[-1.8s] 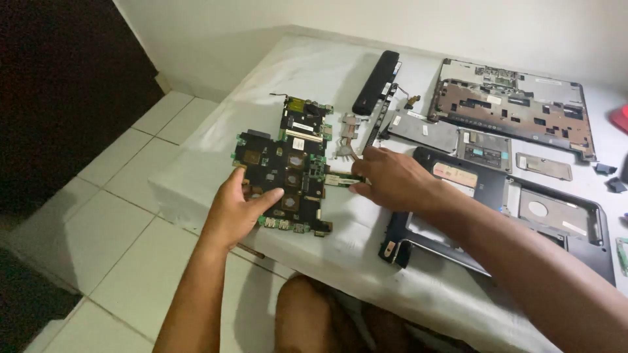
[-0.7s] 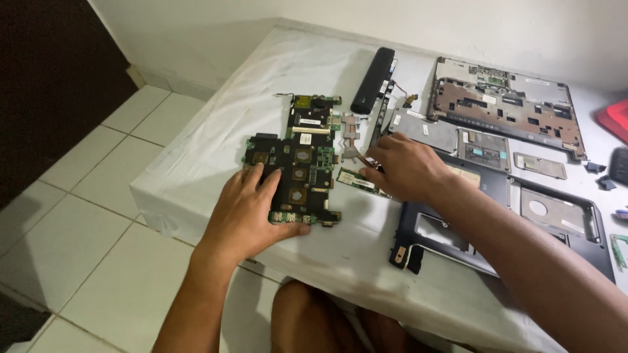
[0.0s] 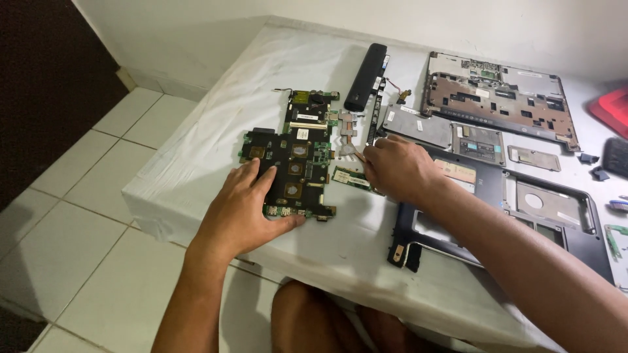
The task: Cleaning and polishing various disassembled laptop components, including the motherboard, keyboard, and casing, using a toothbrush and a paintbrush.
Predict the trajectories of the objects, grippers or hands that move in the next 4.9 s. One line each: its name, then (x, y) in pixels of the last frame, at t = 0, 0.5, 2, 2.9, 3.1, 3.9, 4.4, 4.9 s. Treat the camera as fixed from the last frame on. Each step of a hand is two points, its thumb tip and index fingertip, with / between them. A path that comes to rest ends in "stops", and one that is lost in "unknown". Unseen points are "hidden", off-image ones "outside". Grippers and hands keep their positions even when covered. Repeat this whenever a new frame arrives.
square gray cover with teal label: (478, 144) (478, 144) (478, 144) (478, 144) (478, 144) (478, 144) (502, 147) (516, 151)
small metallic cover plate: (534, 158) (534, 158) (534, 158) (534, 158) (533, 157) (554, 161) (567, 163) (567, 163)
left hand: (306, 225)/(270, 172) (299, 223)/(269, 172) (318, 221)/(296, 176) (394, 126)/(401, 143) (406, 140)/(404, 140) (429, 165)/(427, 169) (429, 169)/(424, 174) (410, 139)/(411, 141)
right hand: (363, 166)/(373, 166) (363, 164)/(367, 165) (575, 167)/(580, 167) (570, 182)/(563, 169) (571, 175)/(552, 157) (550, 173)/(535, 156) (529, 175)/(521, 168) (544, 182)/(538, 165)

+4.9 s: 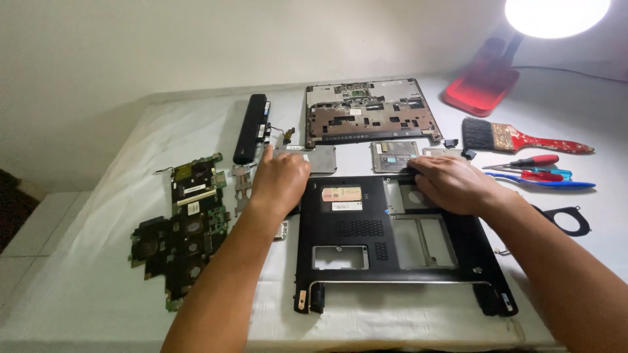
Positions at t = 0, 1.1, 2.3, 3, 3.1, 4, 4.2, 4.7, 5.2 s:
large gray cover plate: (312, 159) (343, 157) (340, 158) (334, 162) stops
square gray cover with teal label: (394, 156) (398, 156) (402, 156) (412, 155) (403, 161) stops
silver and copper laptop top case: (370, 111) (370, 111) (370, 111) (370, 111) (371, 108) (377, 93) (375, 93) (380, 94) (379, 105)
black laptop keyboard with silver back: hidden hidden hidden hidden hidden (366, 127) (365, 127) (370, 116) (387, 138)
left hand: (299, 176)/(302, 177) (322, 171)/(324, 181) (320, 176)/(334, 179) (311, 143)/(312, 148) (312, 144)/(311, 146) (308, 111)/(308, 117) (308, 111)/(307, 119) (306, 114)/(305, 120) (311, 136)/(310, 144)
right hand: (418, 179)/(412, 165) (420, 178)/(413, 168) (413, 180)/(404, 172) (429, 160)/(422, 157) (431, 158)/(424, 153) (406, 129)/(403, 134) (408, 131)/(406, 136) (407, 125)/(395, 119) (452, 146)/(439, 134)

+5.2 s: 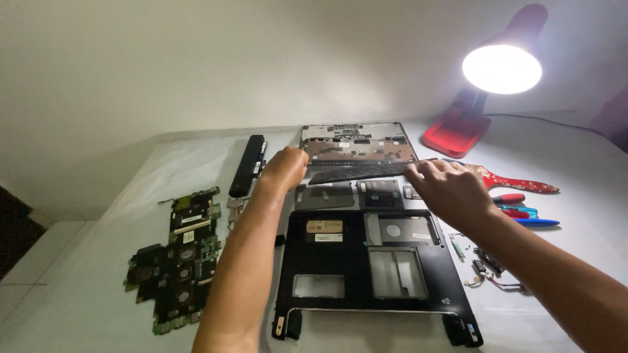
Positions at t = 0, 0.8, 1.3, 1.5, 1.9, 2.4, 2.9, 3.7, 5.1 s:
silver and copper laptop top case: (356, 144) (340, 151) stops
black laptop keyboard with silver back: (368, 173) (399, 135) (402, 142) (398, 144) (392, 147) (393, 144) (333, 166) (326, 178) (338, 215)
small black speaker bar with wire: hidden (276, 184) (277, 176) (286, 163) (291, 149) (284, 152) stops
blue toothbrush: (535, 223) (535, 223) (535, 223) (535, 223) (535, 223) (535, 223) (535, 223) (487, 213) (356, 249)
left hand: (303, 170)/(301, 176) (268, 175)/(270, 179) (269, 188)/(269, 192) (277, 176)/(278, 181) (293, 154)/(286, 159) (337, 151)/(335, 143) (319, 191)/(317, 171) (316, 198)/(316, 182) (314, 188)/(313, 178)
right hand: (425, 180)/(413, 169) (460, 167)/(456, 157) (462, 173)/(458, 164) (459, 174)/(457, 164) (453, 181)/(452, 170) (439, 197)/(431, 182) (463, 181)/(454, 166) (510, 226)/(508, 223) (401, 252)/(393, 248)

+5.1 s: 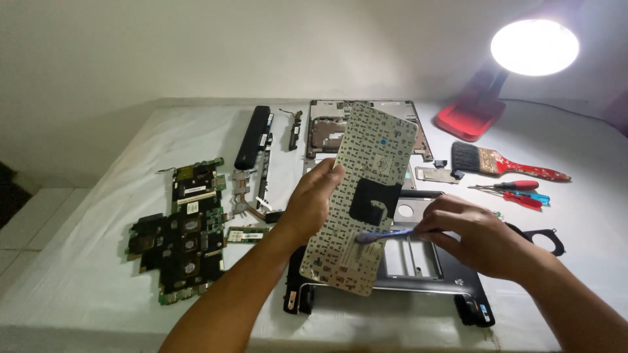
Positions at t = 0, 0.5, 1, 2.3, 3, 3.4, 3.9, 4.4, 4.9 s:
black laptop keyboard with silver back: (360, 198) (374, 192) (372, 190) (381, 211) (372, 200) (360, 186) (369, 196) (392, 183) (404, 209)
blue toothbrush: (397, 234) (385, 193) (384, 196) (412, 161) (414, 189) (412, 218) (423, 247) (502, 183) (488, 172)
left hand: (339, 168)/(333, 158) (360, 199)/(357, 171) (358, 197)/(349, 172) (365, 187)/(366, 185) (353, 179)/(356, 176) (330, 176)/(329, 167) (340, 179)/(343, 162) (303, 145)/(334, 143) (332, 165)/(349, 174)
right hand: (424, 238)/(415, 234) (379, 212)/(403, 181) (391, 208)/(399, 178) (409, 183)/(407, 188) (420, 192)/(434, 158) (417, 220)/(426, 192) (433, 252)/(447, 204) (460, 209)/(461, 220) (465, 205)/(469, 186)

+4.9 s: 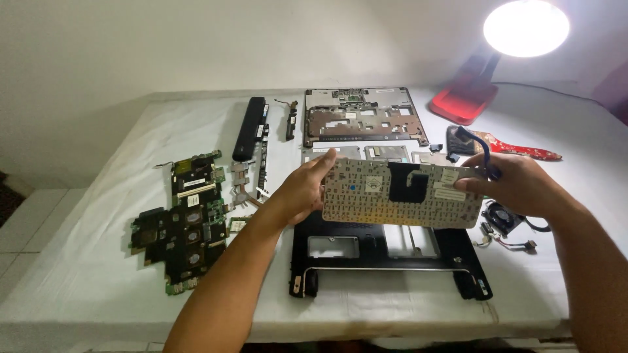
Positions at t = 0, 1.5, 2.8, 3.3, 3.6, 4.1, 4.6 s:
black laptop keyboard with silver back: (402, 192) (387, 203) (398, 180) (394, 173) (387, 184) (383, 192) (376, 193)
blue toothbrush: (484, 152) (393, 194) (526, 133) (529, 188) (492, 215) (464, 236) (470, 202)
left hand: (331, 150)/(347, 160) (325, 146)/(357, 166) (341, 159)/(339, 138) (329, 154)/(324, 152) (321, 168)/(311, 145) (319, 175)/(321, 149) (314, 176)/(316, 152)
right hand: (462, 186)/(464, 168) (420, 199)/(418, 189) (478, 164)/(480, 155) (478, 190)/(472, 183) (467, 219)/(461, 214) (462, 239)/(452, 223) (486, 214)/(483, 209)

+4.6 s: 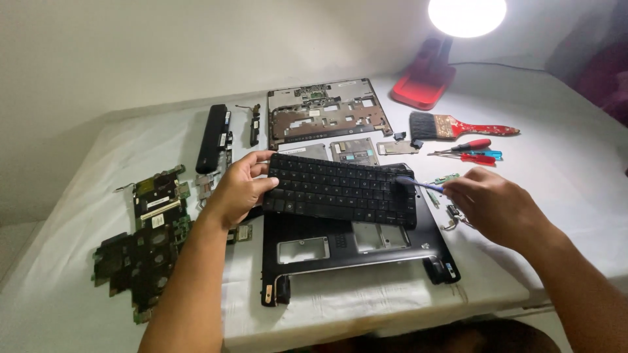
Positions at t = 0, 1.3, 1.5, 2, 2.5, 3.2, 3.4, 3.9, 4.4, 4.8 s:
black laptop keyboard with silver back: (339, 189) (343, 197) (347, 203) (346, 210) (348, 212) (350, 213) (350, 213) (355, 211) stops
blue toothbrush: (430, 186) (459, 164) (463, 161) stops
screwdriver with red and black handle: (468, 146) (468, 146) (468, 146) (471, 134) (480, 137) (480, 130) (480, 130) (480, 130) (480, 130) hidden
small black hinge cap: (416, 144) (416, 144) (416, 144) (416, 144) (416, 144) (416, 144) (416, 144) (416, 144) (416, 146) (426, 162)
left hand: (274, 179)/(275, 155) (277, 199)/(273, 170) (281, 202)/(277, 180) (290, 209)/(283, 184) (293, 209)/(286, 185) (292, 210)/(287, 186) (294, 210)/(288, 185) (293, 213)/(287, 188) (297, 209)/(286, 182) (297, 207)/(286, 177)
right hand: (449, 195)/(446, 191) (466, 171)/(464, 167) (481, 156)/(477, 150) (469, 141)/(463, 138) (481, 149)/(473, 157) (466, 159)/(470, 163) (471, 149)/(479, 158) (473, 166)/(468, 160) (418, 146)/(422, 142) (432, 168)/(431, 165)

